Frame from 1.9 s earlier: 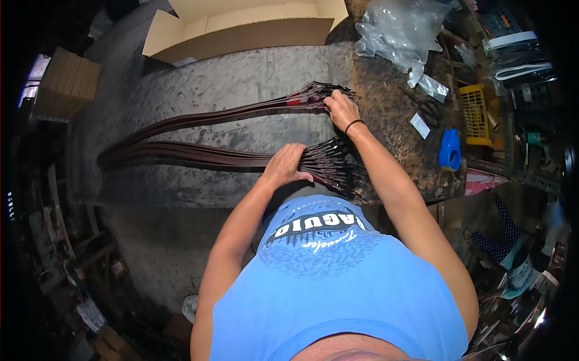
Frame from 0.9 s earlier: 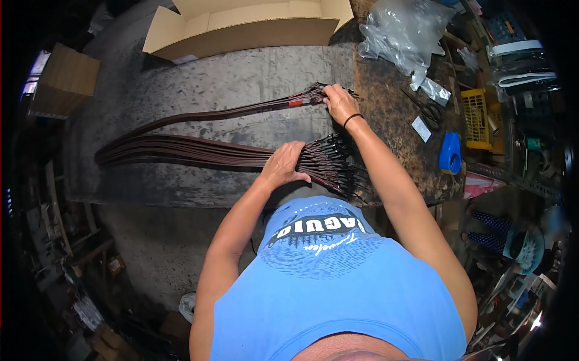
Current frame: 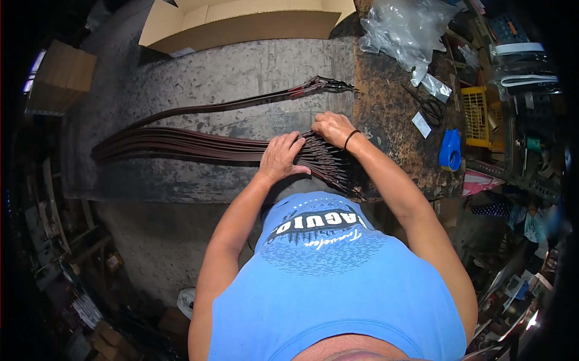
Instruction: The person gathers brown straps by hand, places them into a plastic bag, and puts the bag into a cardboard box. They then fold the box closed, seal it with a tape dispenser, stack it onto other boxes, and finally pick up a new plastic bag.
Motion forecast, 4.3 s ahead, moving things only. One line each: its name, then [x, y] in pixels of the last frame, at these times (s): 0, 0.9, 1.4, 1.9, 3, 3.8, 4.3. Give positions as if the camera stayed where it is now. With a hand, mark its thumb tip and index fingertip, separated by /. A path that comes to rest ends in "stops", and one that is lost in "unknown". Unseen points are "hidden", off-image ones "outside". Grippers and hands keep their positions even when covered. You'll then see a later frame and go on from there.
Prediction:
bundle of brown straps: [217, 149] [212, 147] [215, 146] [212, 145] [221, 148] [235, 152] [235, 151]
left hand: [307, 173]/[303, 139] [305, 172]/[299, 134] [305, 173]/[296, 130] [303, 171]/[294, 129] [305, 173]/[292, 122] stops
right hand: [322, 131]/[317, 129] [312, 124]/[313, 123] [317, 125]/[311, 124] [306, 107]/[304, 107] [330, 131]/[335, 104] [353, 171]/[372, 142] [355, 181]/[371, 161]

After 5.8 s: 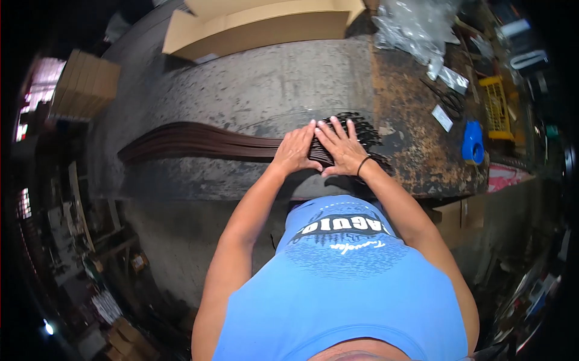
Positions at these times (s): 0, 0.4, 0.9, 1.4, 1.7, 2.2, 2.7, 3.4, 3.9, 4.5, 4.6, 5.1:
bundle of brown straps: [240, 147] [204, 140] [201, 139] [201, 149] [187, 153] [189, 154] [202, 163] [215, 147] [210, 128] [203, 149] [204, 147] [208, 140]
left hand: [320, 170]/[312, 121] [292, 161]/[280, 139] [254, 160]/[241, 133] [185, 160]/[174, 141] [162, 164]/[151, 147] [147, 148]/[150, 160] [115, 156]/[121, 150] [256, 102]/[262, 68] [198, 117]/[192, 114] [201, 166]/[191, 140] [204, 174]/[191, 141] [203, 171]/[191, 143]
right hand: [327, 174]/[318, 129] [305, 159]/[298, 133] [305, 156]/[299, 134] [320, 155]/[305, 133] [324, 157]/[319, 133] [309, 146]/[302, 134] [306, 166]/[294, 150] [279, 181]/[269, 170] [269, 182]/[257, 170] [211, 173]/[202, 162] [212, 173]/[204, 162] [208, 181]/[194, 161]

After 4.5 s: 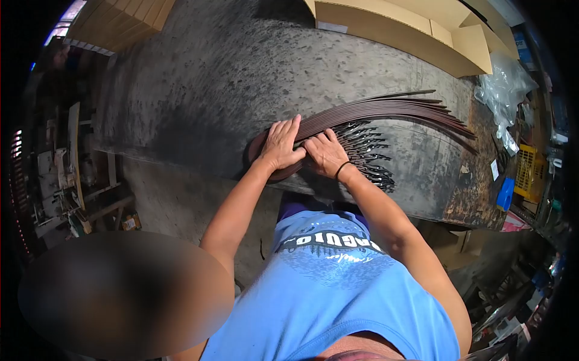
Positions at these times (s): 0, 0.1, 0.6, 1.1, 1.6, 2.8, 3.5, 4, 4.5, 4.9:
bundle of brown straps: [312, 131] [313, 128] [327, 124] [344, 118] [429, 164] [461, 360] [522, 306] [519, 312] [497, 305] [478, 286]
clear plastic bag: [504, 88] [504, 88] [504, 88] [504, 88] [504, 88] [504, 88] [524, 100] [552, 165] [519, 244] [500, 292]
left hand: [303, 150]/[297, 115] [306, 161]/[299, 117] [302, 156]/[303, 119] [301, 157]/[307, 121] [199, 124]/[181, 121] [436, 234]/[442, 223] [508, 103]/[506, 98] [544, 156]/[544, 147] [519, 242]/[517, 231] [525, 267]/[524, 263]
right hand: [312, 162]/[306, 146] [312, 162]/[309, 146] [312, 172]/[305, 144] [310, 159]/[299, 128] [389, 156]/[419, 124] [460, 360]/outside [515, 317]/[523, 305] [515, 305]/[525, 287] [483, 314]/[497, 294] [477, 294]/[486, 268]

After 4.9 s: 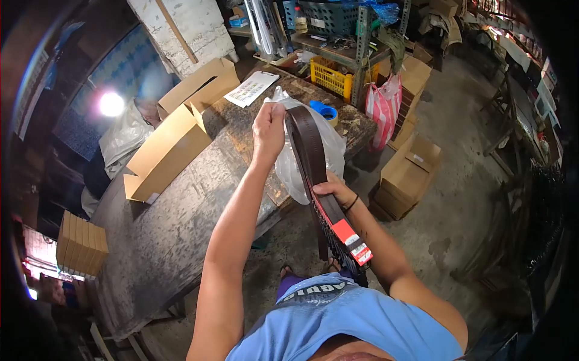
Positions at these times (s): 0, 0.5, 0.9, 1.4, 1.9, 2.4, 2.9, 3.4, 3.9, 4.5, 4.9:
bundle of brown straps: [321, 185] [292, 183] [280, 181] [278, 168] [306, 156] [234, 144] [210, 180] [186, 112] [206, 213] [197, 209] hidden
clear plastic bag: [308, 149] [258, 146] [242, 174] [287, 110] [338, 128] [250, 146] [251, 164] [220, 94] [189, 222] [194, 227] [193, 201]
left hand: [281, 106]/[284, 109] [246, 223]/[240, 215] [241, 300]/[250, 291] [252, 150]/[263, 143] [222, 200]/[246, 208] [187, 256]/[208, 246] [202, 250]/[217, 245] [255, 200]/[265, 208] [150, 273]/[164, 255] [172, 276]/[174, 281] [219, 190]/[211, 169]
right hand: [317, 190]/[304, 170] [286, 175]/[278, 174] [273, 192]/[266, 187] [259, 177]/[253, 170] [279, 205]/[272, 193] [247, 241]/[244, 223] [194, 242]/[196, 225] [176, 214]/[176, 208] [194, 236]/[183, 229] [186, 218]/[179, 204] unknown

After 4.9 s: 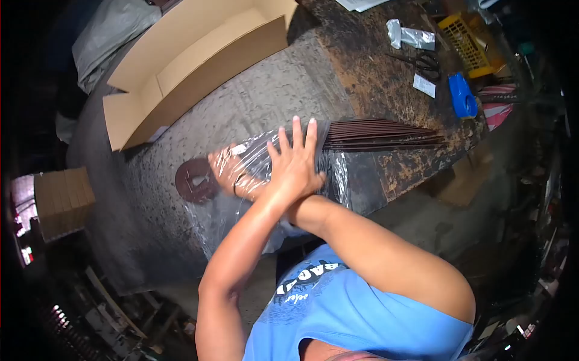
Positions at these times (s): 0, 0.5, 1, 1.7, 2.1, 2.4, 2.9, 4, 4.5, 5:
bundle of brown straps: hidden hidden hidden hidden [264, 172] [252, 173] [242, 177] [222, 227] [223, 325] [179, 263]
clear plastic bag: [267, 185] [287, 170] [302, 167] [269, 196] [267, 197] [257, 200] [250, 204] [219, 240] [201, 330] [177, 281]
long open cardboard box: [194, 63] [194, 63] [194, 63] [194, 63] [194, 63] [194, 63] [194, 63] [174, 147] [205, 138] [214, 141]
left hand: [320, 170]/[309, 123] [339, 113]/[336, 109] [364, 102]/[364, 102] [370, 148]/[359, 128] [265, 246]/[237, 240] [225, 230]/[217, 219] [212, 183]/[210, 175] [150, 225]/[149, 222] [199, 261]/[193, 254] [231, 264]/[226, 249]

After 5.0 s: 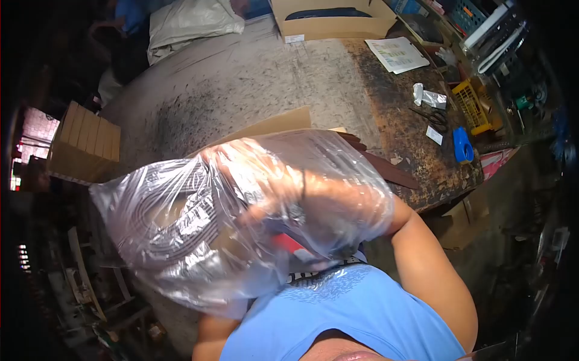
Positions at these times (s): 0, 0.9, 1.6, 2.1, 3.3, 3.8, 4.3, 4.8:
bundle of brown straps: [262, 194] [244, 185] [245, 184] [250, 183] [279, 174] [262, 178] [265, 178] [268, 175]
clear plastic bag: [249, 212] [241, 199] [245, 203] [249, 199] [253, 192] [244, 197] [246, 198] [251, 198]
long open cardboard box: [267, 144] [255, 197] [260, 199] stops
left hand: [262, 246]/[259, 233] [231, 271]/[239, 250] [225, 252]/[225, 244] [203, 221]/[205, 207] [268, 195]/[261, 186] [279, 207]/[255, 178] [285, 213]/[267, 179] [287, 212]/[267, 178]
right hand: [258, 220]/[236, 159] [228, 206]/[212, 174] [225, 217]/[209, 193] [231, 226]/[221, 202] [291, 217]/[291, 215] [294, 221]/[298, 219] [299, 216]/[300, 212] [293, 199]/[295, 195]

